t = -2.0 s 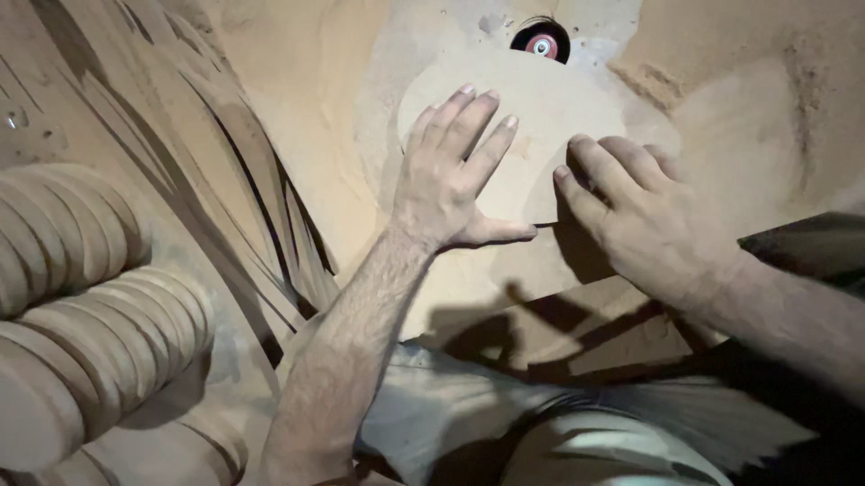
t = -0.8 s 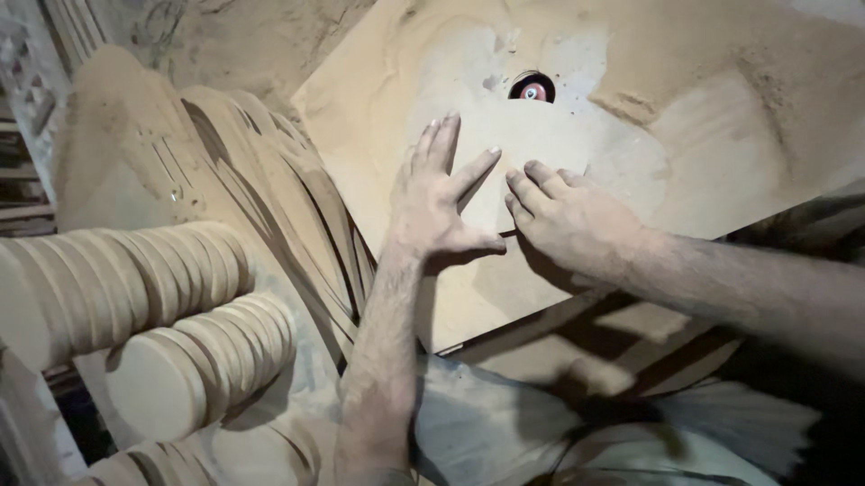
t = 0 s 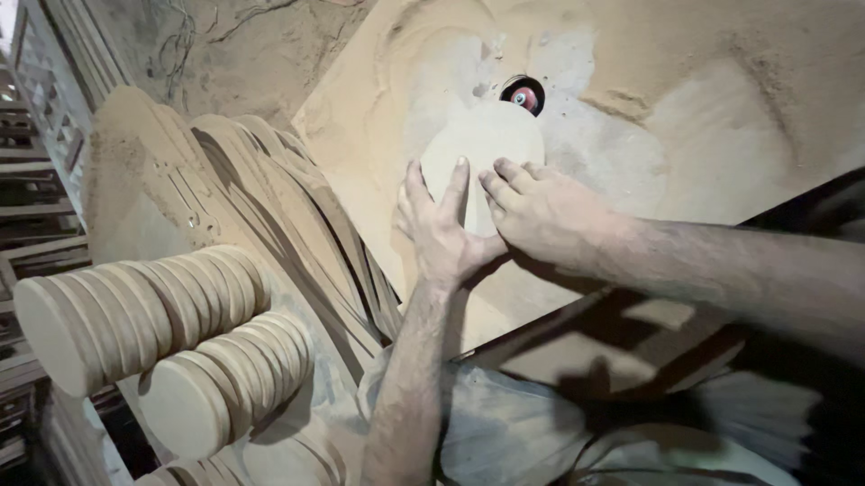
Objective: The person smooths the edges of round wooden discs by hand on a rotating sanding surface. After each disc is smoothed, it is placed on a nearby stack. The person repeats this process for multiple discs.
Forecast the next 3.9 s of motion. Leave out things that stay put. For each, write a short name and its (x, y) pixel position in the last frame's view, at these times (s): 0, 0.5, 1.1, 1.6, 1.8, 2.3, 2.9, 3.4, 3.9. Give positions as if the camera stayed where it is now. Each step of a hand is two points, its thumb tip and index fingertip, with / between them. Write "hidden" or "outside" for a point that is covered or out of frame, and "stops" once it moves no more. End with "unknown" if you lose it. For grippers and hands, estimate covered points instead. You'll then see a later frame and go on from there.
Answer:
oval wooden disc: (481, 173) (463, 150) (479, 173) (470, 163) (467, 150) (446, 128) (449, 141) (449, 147) (461, 157)
left hand: (515, 230)/(462, 162) (485, 182)/(448, 141) (489, 223)/(481, 166) (496, 186)/(475, 143) (488, 170)/(464, 127) (467, 139)/(442, 100) (449, 222)/(447, 123) (441, 217)/(448, 112) (472, 200)/(439, 115)
right hand: (533, 238)/(492, 186) (525, 222)/(484, 169) (539, 217)/(514, 178) (543, 252)/(520, 204) (538, 260)/(516, 215) (513, 227)/(496, 187) (511, 229)/(492, 179) (510, 224)/(490, 174) (496, 220)/(481, 172)

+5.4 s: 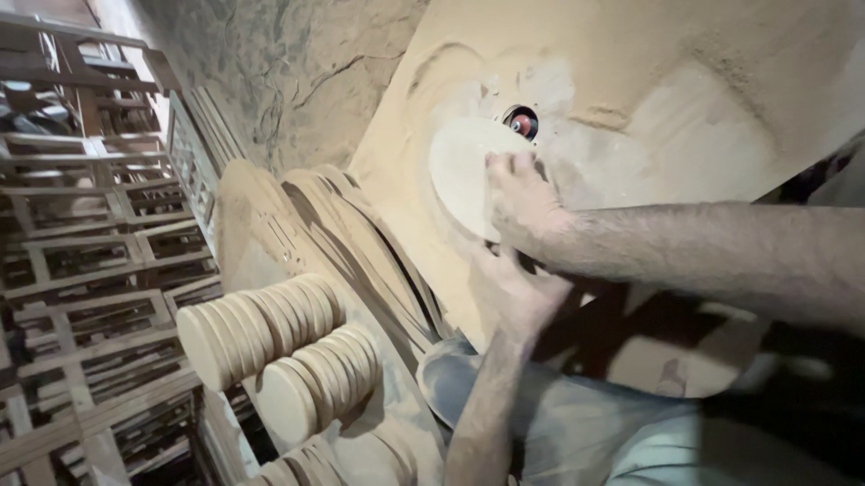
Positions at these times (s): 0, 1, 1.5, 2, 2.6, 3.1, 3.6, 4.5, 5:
oval wooden disc: (484, 178) (443, 432) (275, 452) (264, 471) (257, 440) (252, 428) stops
oval wooden disc: (365, 463) (365, 463) (365, 463) (365, 463) (365, 463) (348, 453) (387, 466) (548, 252) (481, 378)
left hand: (575, 253)/(519, 209) outside (277, 462)/(266, 467) (297, 479)/outside (290, 450)/outside outside outside (541, 468)/(510, 369) (471, 381)/(433, 316)
right hand: (519, 219)/(512, 192) outside/(495, 475) (586, 434)/(530, 427) (594, 419)/(549, 393) (603, 399)/(550, 380) (617, 413)/(556, 384) (599, 434)/(528, 411) (571, 289)/(536, 261) (487, 410)/(498, 367)

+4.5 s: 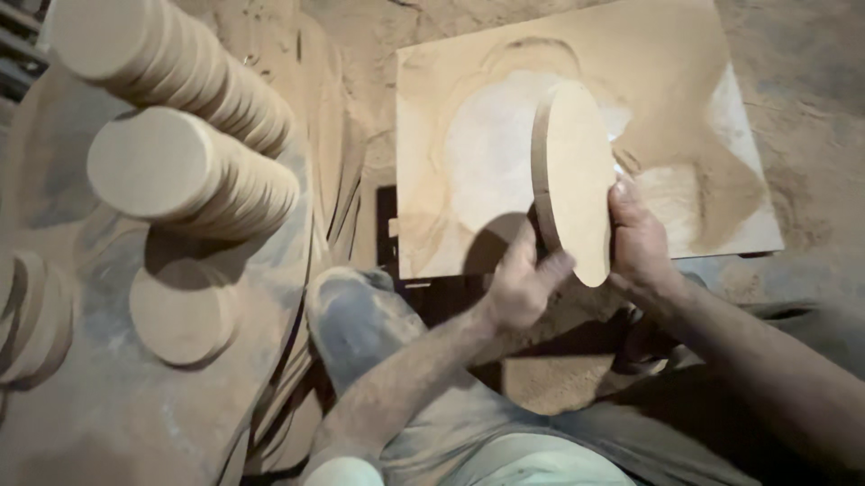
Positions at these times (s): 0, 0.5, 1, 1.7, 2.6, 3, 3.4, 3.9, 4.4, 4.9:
oval wooden disc: (573, 182) (511, 245) (532, 211) (537, 171) (535, 163) (533, 167) (531, 162) (524, 152) (534, 146) (540, 146)
left hand: (572, 254)/(564, 199) (563, 173)/(525, 136) (501, 190)/(468, 152) (512, 234)/(532, 175) (514, 220)/(539, 166) (520, 217)/(535, 167) (522, 214)/(531, 162) (526, 202)/(518, 153) (527, 193)/(516, 146) (539, 193)/(527, 146)
right hand: (620, 184)/(591, 166) (475, 248)/(475, 240) (544, 243)/(548, 219) (530, 263)/(559, 196) (531, 256)/(560, 203) (546, 264)/(554, 200) (561, 260)/(537, 212) (557, 229)/(540, 205) (556, 222)/(538, 197) (561, 236)/(548, 201)

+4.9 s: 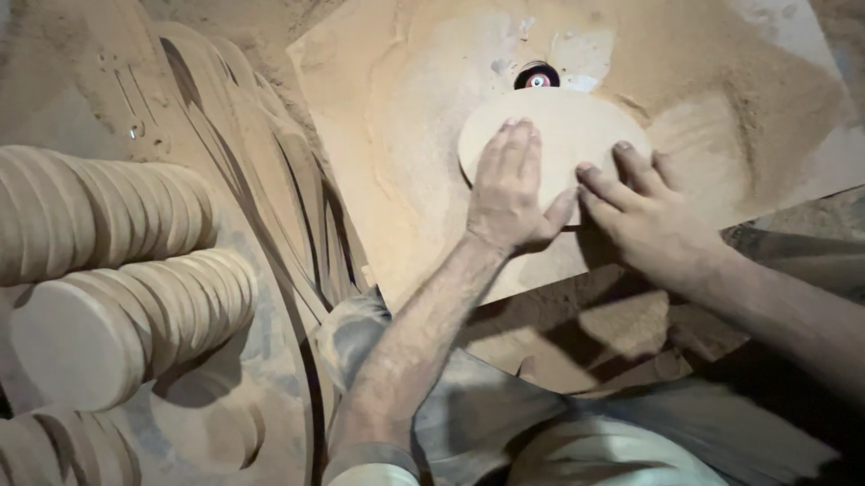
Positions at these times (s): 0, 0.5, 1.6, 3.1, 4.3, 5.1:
oval wooden disc: (554, 155) (563, 155) (563, 154) (532, 142) (556, 142) (542, 141)
left hand: (570, 190)/(533, 130) (554, 183)/(516, 132) (555, 188)/(525, 120) (553, 191)/(501, 122) (552, 190)/(524, 120) (542, 194)/(507, 126)
right hand: (618, 230)/(586, 186) (597, 217)/(572, 178) (583, 195)/(574, 160) (589, 202)/(564, 150) (571, 212)/(551, 148) (545, 184)/(537, 137)

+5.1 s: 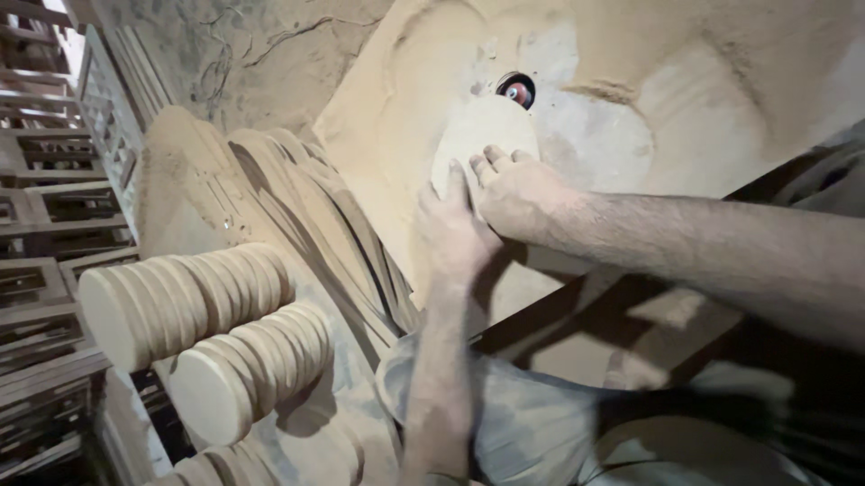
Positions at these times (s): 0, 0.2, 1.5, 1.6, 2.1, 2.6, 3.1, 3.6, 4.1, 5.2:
oval wooden disc: (484, 169) (483, 185) (473, 178) (471, 176) (465, 157) (469, 151) (480, 164) (467, 174) (466, 172) (449, 164)
left hand: (501, 214)/(452, 164) (491, 224)/(458, 161) (492, 192)/(452, 166) (488, 189)/(449, 166) (473, 167)/(432, 151) (478, 158)/(441, 145) (503, 193)/(452, 149) (502, 231)/(455, 139) (502, 214)/(442, 143) (474, 201)/(427, 139)
right hand: (494, 207)/(477, 168) (501, 224)/(486, 207) (522, 229)/(504, 172) (521, 228)/(506, 175) (516, 237)/(493, 187) (517, 223)/(500, 176) (528, 219)/(513, 174) (520, 217)/(498, 176) (511, 212)/(487, 178) (486, 184)/(463, 153)

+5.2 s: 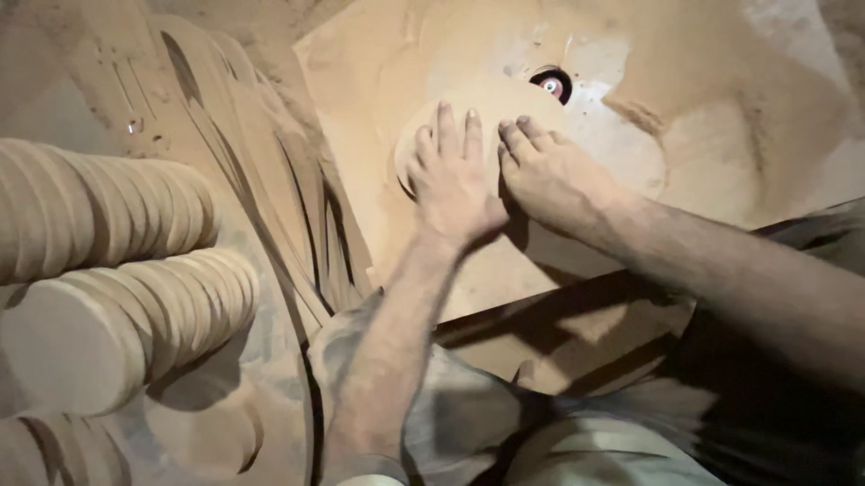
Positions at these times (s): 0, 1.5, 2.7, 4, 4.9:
oval wooden disc: (487, 142) (489, 130) (510, 160) (529, 147) (538, 160)
left hand: (497, 189)/(468, 106) (490, 140)/(466, 104) (515, 203)/(515, 140) (528, 168)/(514, 127) (536, 235)/(513, 125)
right hand: (524, 174)/(507, 134) (515, 180)/(505, 141) (553, 200)/(531, 158) (570, 243)/(565, 201) (580, 230)/(577, 181)

